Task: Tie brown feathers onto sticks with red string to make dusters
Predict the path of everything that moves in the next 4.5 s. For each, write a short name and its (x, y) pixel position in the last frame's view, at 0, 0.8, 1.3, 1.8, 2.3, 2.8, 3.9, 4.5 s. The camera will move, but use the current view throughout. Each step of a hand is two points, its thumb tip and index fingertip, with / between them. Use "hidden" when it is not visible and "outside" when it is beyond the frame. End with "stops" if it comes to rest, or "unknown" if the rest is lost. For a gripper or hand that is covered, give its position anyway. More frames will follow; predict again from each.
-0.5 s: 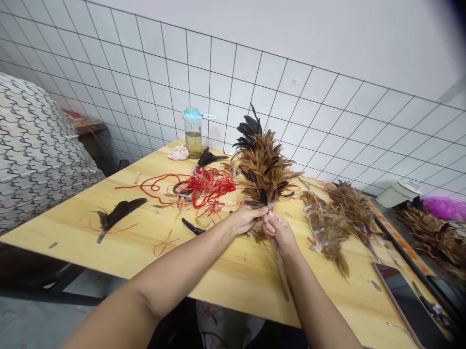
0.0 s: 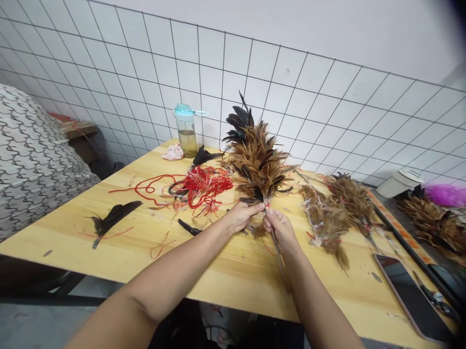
brown and black feather duster: (258, 167) (261, 170) (260, 170) (270, 171) (242, 202) (250, 168) (244, 181) (224, 210)
red binding string: (267, 205) hidden hidden (273, 207) (283, 199) (281, 211) (275, 210) (262, 202)
left hand: (266, 207)/(265, 207) (269, 207)/(269, 204) (270, 209)/(271, 208) (268, 216)/(266, 224) (321, 176)/(318, 183) (275, 252)/(275, 259) (269, 214)/(263, 223) (263, 184)/(263, 188)
right hand: (266, 210)/(265, 219) (267, 212)/(263, 210) (269, 211)/(266, 220) (275, 207)/(274, 212) (265, 224)/(261, 223) (274, 213)/(269, 214) (276, 213)/(273, 217) (265, 223)/(262, 224)

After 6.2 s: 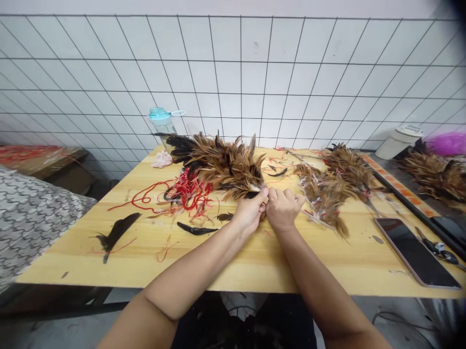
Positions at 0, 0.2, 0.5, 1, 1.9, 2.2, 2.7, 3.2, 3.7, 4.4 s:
brown and black feather duster: (229, 169) (229, 162) (225, 154) (243, 159) (259, 159) (265, 150) (289, 150) (283, 149) (268, 155) (245, 159)
small brown feather tuft: (252, 216) (252, 216) (252, 216) (252, 216) (252, 216) (252, 216) (252, 216) (250, 198) (251, 186) (249, 185)
red binding string: (257, 197) (255, 196) (253, 196) (262, 193) (265, 192) (271, 191) (281, 189) (278, 192) (274, 189) (262, 195)
left hand: (273, 189)/(265, 190) (266, 188)/(261, 191) (255, 189)/(254, 187) (265, 197)/(263, 202) (255, 196)/(259, 198) (255, 195)/(254, 197) (233, 188)/(236, 184) (243, 206)/(243, 207) (265, 194)/(263, 188) (253, 191)/(254, 186)
right hand: (269, 192)/(270, 198) (264, 196)/(265, 201) (260, 198)/(260, 199) (263, 197)/(262, 208) (263, 194)/(270, 201) (270, 191)/(278, 198) (285, 185)/(291, 193) (281, 186)/(286, 193) (274, 188)/(277, 199) (264, 195)/(265, 205)

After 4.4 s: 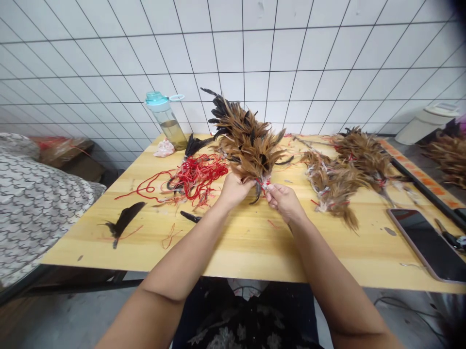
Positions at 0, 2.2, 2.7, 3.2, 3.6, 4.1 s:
brown and black feather duster: (248, 145) hidden (226, 152) (225, 137) (233, 149) (241, 142)
left hand: (256, 180)/(257, 176) (250, 183)/(249, 188) (269, 162)/(264, 167) (279, 171)/(283, 168) (261, 192)/(255, 198) (261, 191)/(257, 193)

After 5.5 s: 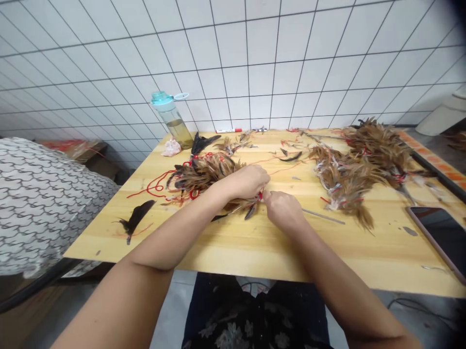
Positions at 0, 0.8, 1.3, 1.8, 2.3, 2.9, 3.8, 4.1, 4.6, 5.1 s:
brown and black feather duster: (216, 176) (211, 165) (253, 136) (272, 144) (256, 155) (250, 154) (250, 154) (247, 155) (245, 157) (244, 157)
red binding string: (261, 194) (259, 191) (281, 185) (276, 184) (265, 183) (259, 184) stops
left hand: (263, 185)/(261, 191) (257, 181)/(257, 183) (261, 190)/(265, 187) (269, 189)/(272, 194) (257, 182)/(258, 187) (254, 184)/(251, 191) (254, 185)/(256, 181) (255, 187)/(257, 189) stops
right hand: (270, 200)/(267, 200) (266, 198)/(259, 190) (284, 180)/(282, 188) (282, 174)/(283, 185) (265, 185)/(270, 192) (261, 192)/(265, 193) (259, 185)/(261, 193) (258, 188)/(262, 196) (255, 191)/(262, 197) (253, 192)/(260, 201)

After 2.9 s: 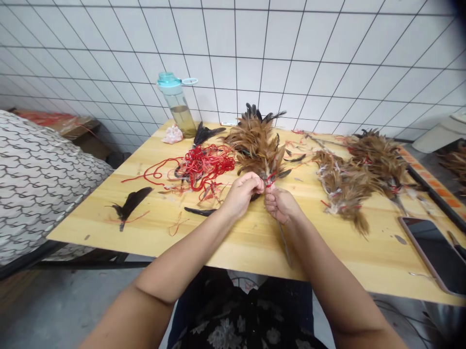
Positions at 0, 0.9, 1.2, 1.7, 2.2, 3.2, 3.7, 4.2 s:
left hand: (262, 181)/(259, 188) (260, 182)/(262, 178) (261, 184)/(262, 186) (263, 187)/(265, 188) (260, 186)/(264, 187) (256, 182)/(256, 181) (259, 185)/(259, 183) (260, 184)/(259, 184)
right hand: (265, 190)/(269, 192) (265, 183)/(266, 191) (264, 185)/(267, 193) (262, 188)/(266, 195) (258, 189)/(264, 199) (259, 188)/(260, 195) unknown

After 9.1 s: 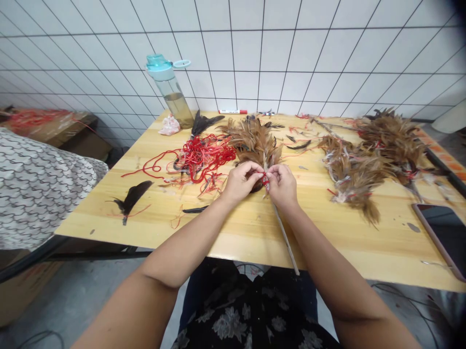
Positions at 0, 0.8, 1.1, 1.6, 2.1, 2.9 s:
left hand: (261, 175)/(262, 173) (264, 177)/(264, 177) (264, 176)/(264, 175) (265, 176)/(261, 174) (264, 176)/(259, 175) (267, 184)/(261, 180)

